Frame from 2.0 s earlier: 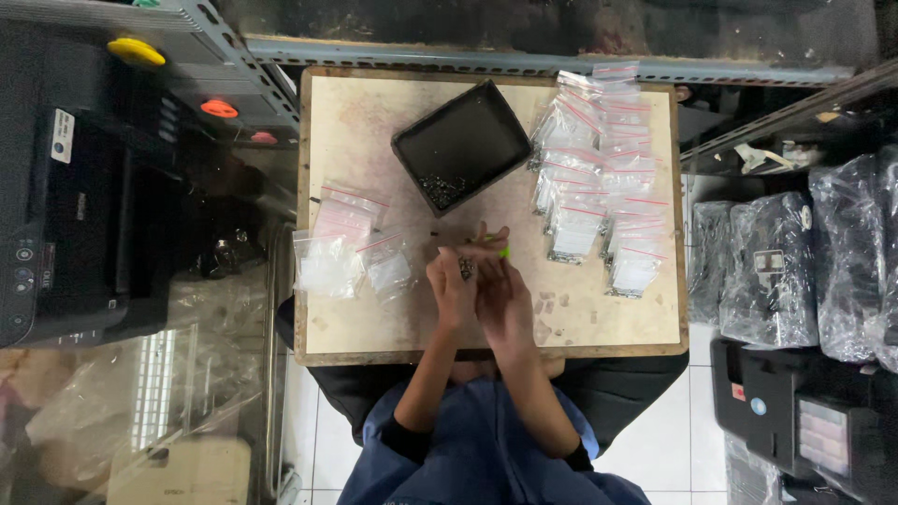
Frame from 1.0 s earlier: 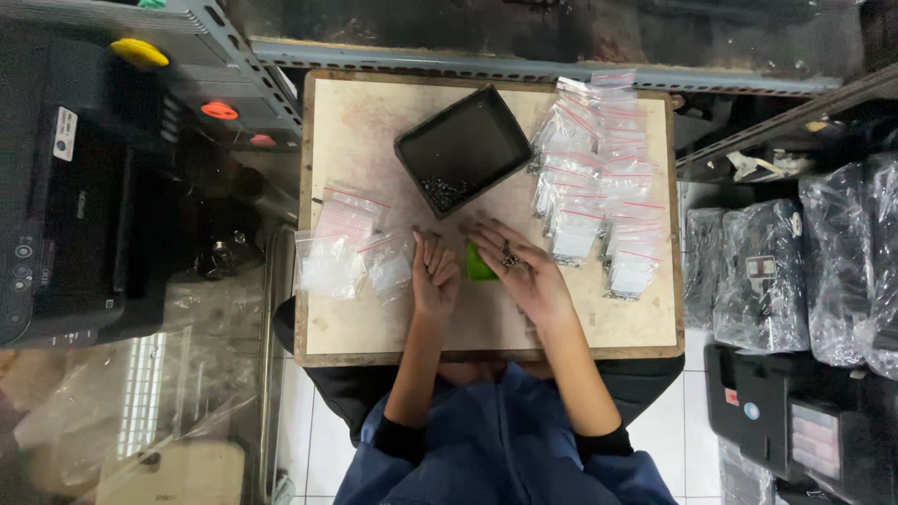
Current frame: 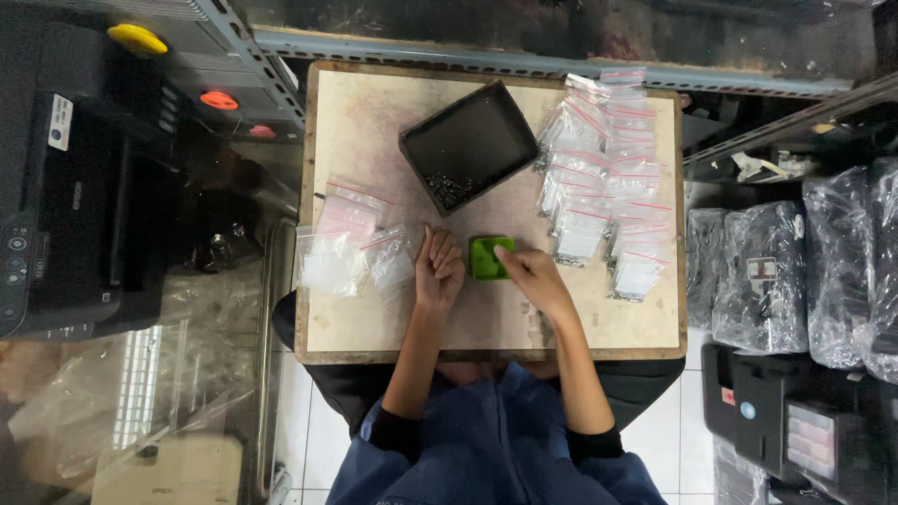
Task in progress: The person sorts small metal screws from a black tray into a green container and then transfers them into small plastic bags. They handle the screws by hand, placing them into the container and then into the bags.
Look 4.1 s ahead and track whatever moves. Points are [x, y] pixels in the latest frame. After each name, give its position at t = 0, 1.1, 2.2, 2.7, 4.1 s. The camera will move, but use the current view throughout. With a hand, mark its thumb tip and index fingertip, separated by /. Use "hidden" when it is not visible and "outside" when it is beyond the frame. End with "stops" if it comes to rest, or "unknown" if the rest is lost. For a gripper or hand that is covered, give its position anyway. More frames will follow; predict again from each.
right hand: [499, 252]/[515, 283] [502, 251]/[521, 285] [505, 248]/[520, 284] [506, 249]/[523, 280] [511, 252]/[496, 269]

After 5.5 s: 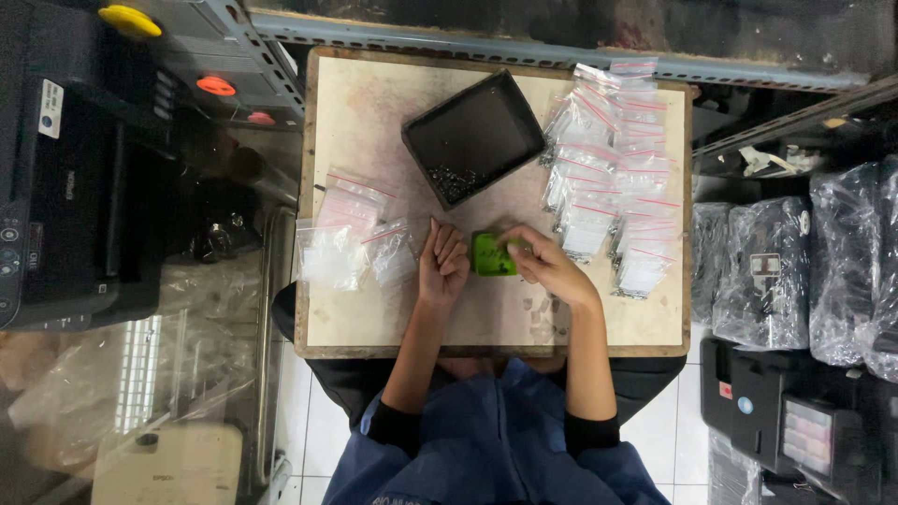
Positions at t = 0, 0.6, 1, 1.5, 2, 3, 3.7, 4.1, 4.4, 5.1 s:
right hand: [511, 247]/[499, 244] [518, 246]/[520, 259] [511, 238]/[512, 261] [525, 239]/[527, 251] [513, 244]/[500, 242] [507, 239]/[509, 252] [518, 230]/[519, 261] [508, 254]/[486, 243] [522, 232]/[532, 240] [519, 244]/[506, 224]

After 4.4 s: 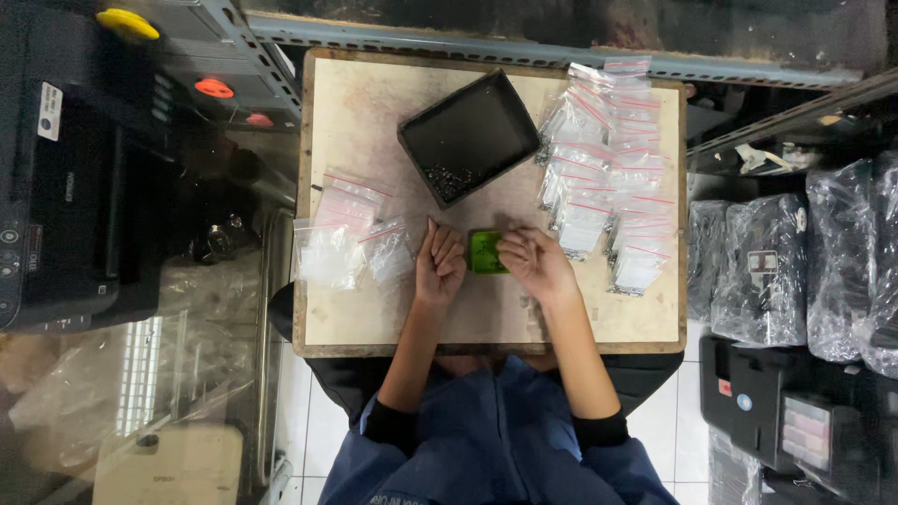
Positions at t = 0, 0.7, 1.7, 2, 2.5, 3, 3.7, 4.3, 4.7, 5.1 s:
right hand: [517, 230]/[527, 238] [514, 242]/[501, 222] [515, 236]/[510, 246] [516, 230]/[513, 251] [513, 230]/[513, 264] [515, 230]/[514, 261] [516, 232]/[495, 235] [504, 246]/[487, 240] [518, 243]/[496, 231] [511, 239]/[505, 252]

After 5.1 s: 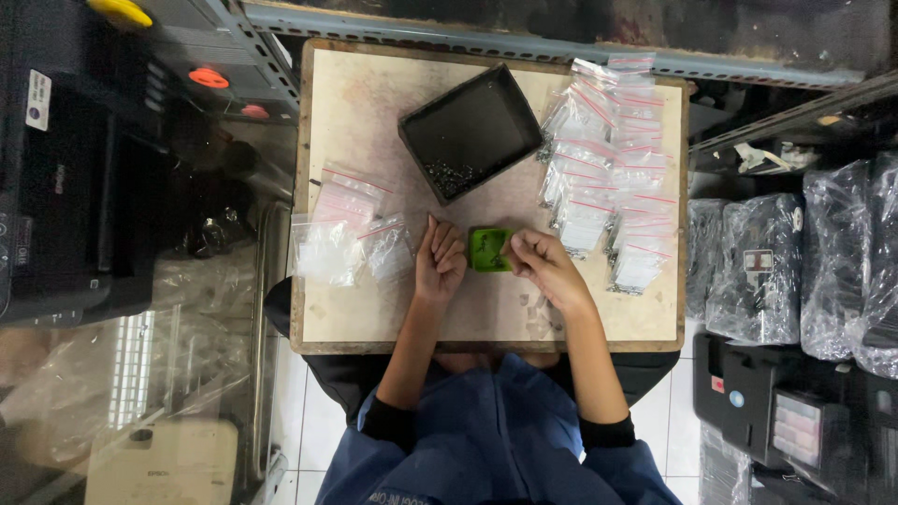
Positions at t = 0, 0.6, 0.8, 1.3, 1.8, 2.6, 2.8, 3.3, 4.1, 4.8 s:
right hand: [513, 237]/[506, 251] [514, 225]/[512, 265] [525, 242]/[502, 248] [529, 234]/[512, 234] [510, 240]/[491, 234] [514, 235]/[497, 231] [517, 236]/[500, 232] [519, 235]/[500, 229] [520, 238]/[500, 231] [524, 235]/[506, 227]

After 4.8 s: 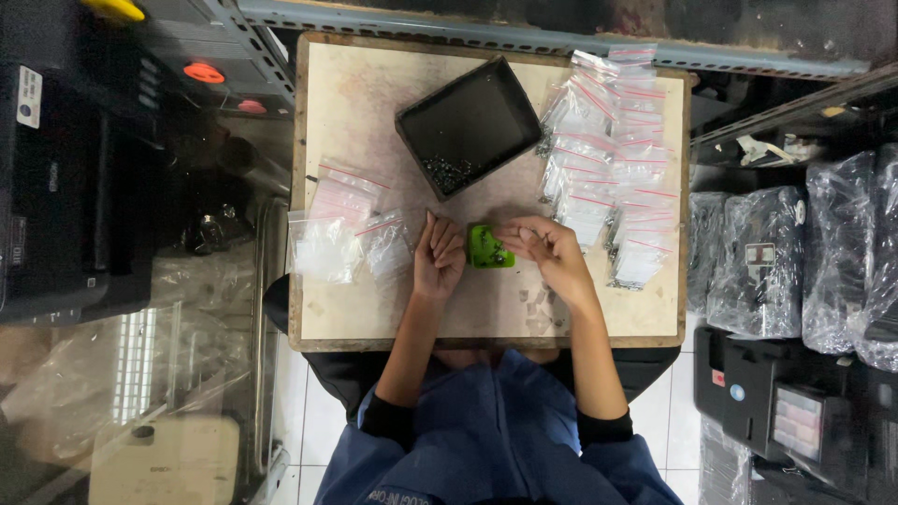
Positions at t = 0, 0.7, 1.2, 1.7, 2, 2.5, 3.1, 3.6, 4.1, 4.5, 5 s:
left hand: [426, 214]/[430, 244] [427, 213]/[431, 243] [428, 213]/[430, 243] [427, 214]/[429, 244] [427, 214]/[429, 244] [428, 213]/[430, 243] [427, 215]/[429, 245] [427, 213]/[429, 243] [456, 219]/[464, 229] [472, 108]/[457, 149] [496, 139]/[491, 152]
right hand: [523, 231]/[505, 222] [509, 248]/[494, 229] [522, 226]/[511, 199] [515, 242]/[493, 221] [514, 242]/[493, 222] [510, 241]/[487, 214] [506, 249]/[470, 235] [509, 247]/[469, 215] [486, 263]/[466, 252] [574, 254]/[568, 243] [500, 271]/[491, 268]

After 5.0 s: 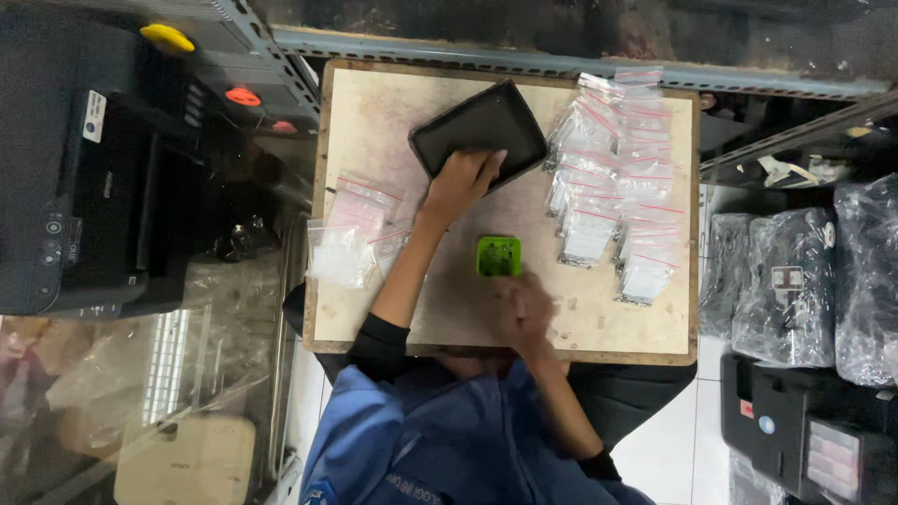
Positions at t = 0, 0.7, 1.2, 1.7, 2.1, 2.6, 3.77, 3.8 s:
small clear zip bag: [391, 251] [409, 251] [463, 253] [515, 249] [513, 266] [486, 282] [501, 303] [502, 303]
left hand: [501, 154]/[497, 167] [396, 206]/[391, 187] [474, 286]/[467, 279] [504, 296]/[498, 288] [502, 299]/[498, 301] [500, 295]/[493, 311] [516, 321]/[518, 255] [514, 323]/[518, 255]
right hand: [503, 280]/[495, 276] [404, 238]/[414, 233] [482, 277]/[477, 270] [510, 285]/[517, 294] [497, 312]/[513, 314] [522, 281]/[519, 294] [515, 295]/[498, 279] [514, 296]/[498, 279]

